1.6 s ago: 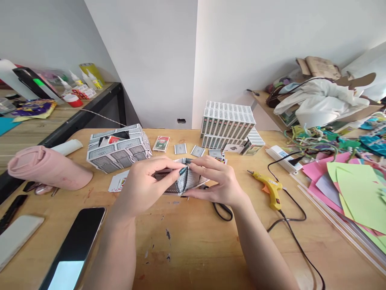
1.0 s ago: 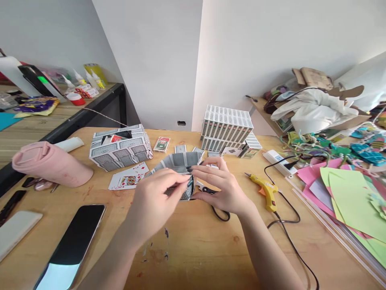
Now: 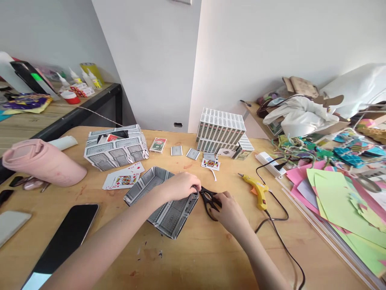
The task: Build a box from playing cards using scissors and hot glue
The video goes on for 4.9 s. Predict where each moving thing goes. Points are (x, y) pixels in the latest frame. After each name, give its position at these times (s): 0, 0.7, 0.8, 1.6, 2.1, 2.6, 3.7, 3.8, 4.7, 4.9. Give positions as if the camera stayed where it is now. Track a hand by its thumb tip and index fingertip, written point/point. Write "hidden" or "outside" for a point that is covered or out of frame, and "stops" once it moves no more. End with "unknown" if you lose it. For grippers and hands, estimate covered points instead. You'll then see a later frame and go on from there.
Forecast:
open tray made of playing cards: (164, 204) (168, 204) (169, 204) (165, 193) (173, 187) (174, 187) (174, 186) (174, 186) (171, 182) (168, 181)
black-handled scissors: (208, 198) (222, 197) (226, 196) (224, 196) (224, 214) (218, 212) (216, 209) (219, 212) (222, 201) (219, 193)
left hand: (194, 189)/(200, 193) (204, 196)/(190, 191) (203, 193)/(189, 189) (196, 199)/(202, 187) (202, 201)/(201, 190) (203, 201)/(202, 189) (202, 200)/(202, 190) (202, 201)/(202, 191) (196, 200)/(201, 189) (185, 199)/(192, 200)
right hand: (213, 207)/(212, 200) (225, 205)/(229, 210) (225, 202)/(230, 209) (226, 198)/(225, 210) (224, 216)/(225, 233) (218, 212)/(217, 230) (216, 212)/(218, 230) (218, 213)/(223, 230) (220, 209)/(232, 217) (223, 203)/(230, 208)

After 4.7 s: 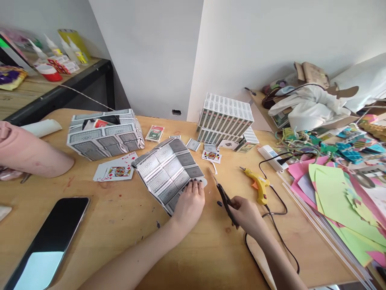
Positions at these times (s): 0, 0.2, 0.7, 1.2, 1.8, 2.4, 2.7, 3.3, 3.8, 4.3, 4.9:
open tray made of playing cards: (169, 175) (166, 174) (182, 178) (179, 172) (183, 169) (185, 177) (185, 180) (186, 174) (184, 178) stops
black-handled scissors: (223, 197) (220, 188) (221, 184) stops
left hand: (196, 194)/(200, 183) (184, 194)/(191, 195) (186, 181)/(180, 188) (174, 162)/(167, 166) (178, 162)/(176, 149) (180, 173)/(190, 164) (179, 171)/(195, 166) (183, 158)/(183, 160) (178, 164)/(183, 167) (178, 168)/(174, 179) (179, 166)/(183, 166)
right hand: (220, 204)/(232, 212) (223, 198)/(230, 203) (200, 185)/(191, 163) (187, 188)/(191, 157) (192, 187)/(195, 154) (192, 195)/(189, 161) (193, 199)/(189, 165) (194, 190)/(194, 158) (193, 196)/(191, 164) (191, 194)/(187, 171) (195, 190)/(190, 163)

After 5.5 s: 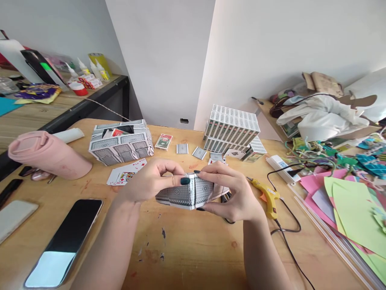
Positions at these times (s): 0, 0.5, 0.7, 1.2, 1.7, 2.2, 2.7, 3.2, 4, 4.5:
open tray made of playing cards: (189, 191) (191, 192) (192, 186) (191, 188) (183, 187) (188, 188) (193, 189) (187, 188) (175, 186) (182, 193)
left hand: (189, 180)/(181, 187) (195, 177)/(187, 185) (194, 187)/(190, 184) (193, 193)/(189, 188) (195, 173)/(189, 183) (196, 160)/(194, 169) (201, 160)/(195, 178) (193, 154)/(187, 172) (202, 185)/(208, 182) (178, 172)/(180, 177)
right hand: (201, 206)/(196, 178) (202, 209)/(196, 178) (202, 205)/(198, 174) (198, 207)/(195, 177) (201, 192)/(190, 172) (200, 172)/(197, 157) (212, 165)/(199, 160) (206, 169)/(193, 155) (202, 160)/(194, 164) (197, 172)/(191, 171)

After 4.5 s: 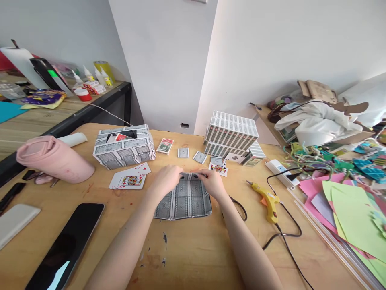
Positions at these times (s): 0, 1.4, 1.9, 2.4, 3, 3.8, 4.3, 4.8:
open tray made of playing cards: (183, 197) (185, 206) (186, 206) (187, 207) stops
yellow hot glue gun: (268, 197) (268, 197) (268, 200) (255, 192) (220, 189) (215, 183) (217, 183) (218, 183)
left hand: (180, 175)/(181, 180) (178, 181)/(180, 180) (191, 181)/(194, 182) (192, 183)/(194, 184) (187, 182)/(187, 187) (188, 183)/(188, 187) stops
right hand: (198, 175)/(192, 175) (267, 192)/(274, 193) (261, 201)/(273, 203) (241, 193)/(236, 186) (217, 194)/(217, 196) (212, 190)/(212, 191) (213, 190)/(218, 191) (213, 190)/(220, 194)

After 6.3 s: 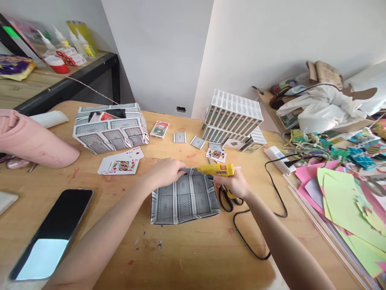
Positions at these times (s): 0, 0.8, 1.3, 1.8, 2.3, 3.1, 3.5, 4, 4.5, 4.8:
open tray made of playing cards: (183, 197) (184, 196) (185, 197) (185, 197) (184, 198) (189, 175) (190, 175) (189, 177) (185, 187) (184, 185)
yellow hot glue gun: (220, 171) (220, 171) (221, 172) (221, 172) (224, 168) (242, 173) (243, 167) (243, 163) (237, 170) (235, 176)
left hand: (186, 172)/(186, 175) (186, 172)/(185, 176) (185, 171)/(181, 177) (185, 171)/(181, 177) (186, 173)/(184, 178) (191, 165)/(197, 163) (191, 165)/(197, 164) (191, 166)/(199, 164) (186, 164)/(195, 163) (182, 162)/(191, 162)

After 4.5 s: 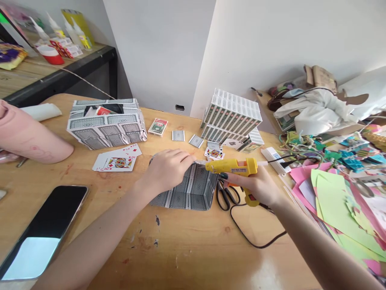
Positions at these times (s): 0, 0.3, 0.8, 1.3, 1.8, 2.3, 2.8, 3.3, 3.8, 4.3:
open tray made of playing cards: (184, 185) (183, 184) (182, 200) (191, 201) (193, 208) (194, 215) (195, 217) (195, 210) stops
yellow hot glue gun: (236, 169) (234, 176) (242, 170) (247, 174) (250, 175) (251, 177) (251, 180) (251, 172) stops
left hand: (185, 162)/(194, 161) (181, 160)/(191, 160) (183, 169)/(190, 172) (185, 177)/(198, 173) (187, 175)/(201, 174) (188, 175)/(201, 177) (188, 175)/(201, 176) (186, 173)/(200, 173) (189, 176)/(203, 176) (189, 176)/(203, 177)
right hand: (224, 176)/(223, 177) (220, 180)/(222, 184) (229, 176)/(230, 182) (236, 185)/(233, 189) (239, 189)/(235, 190) (241, 198)/(243, 190) (240, 202)/(247, 191) (242, 193)/(244, 184) (242, 195)/(244, 195) (239, 192)/(249, 193)

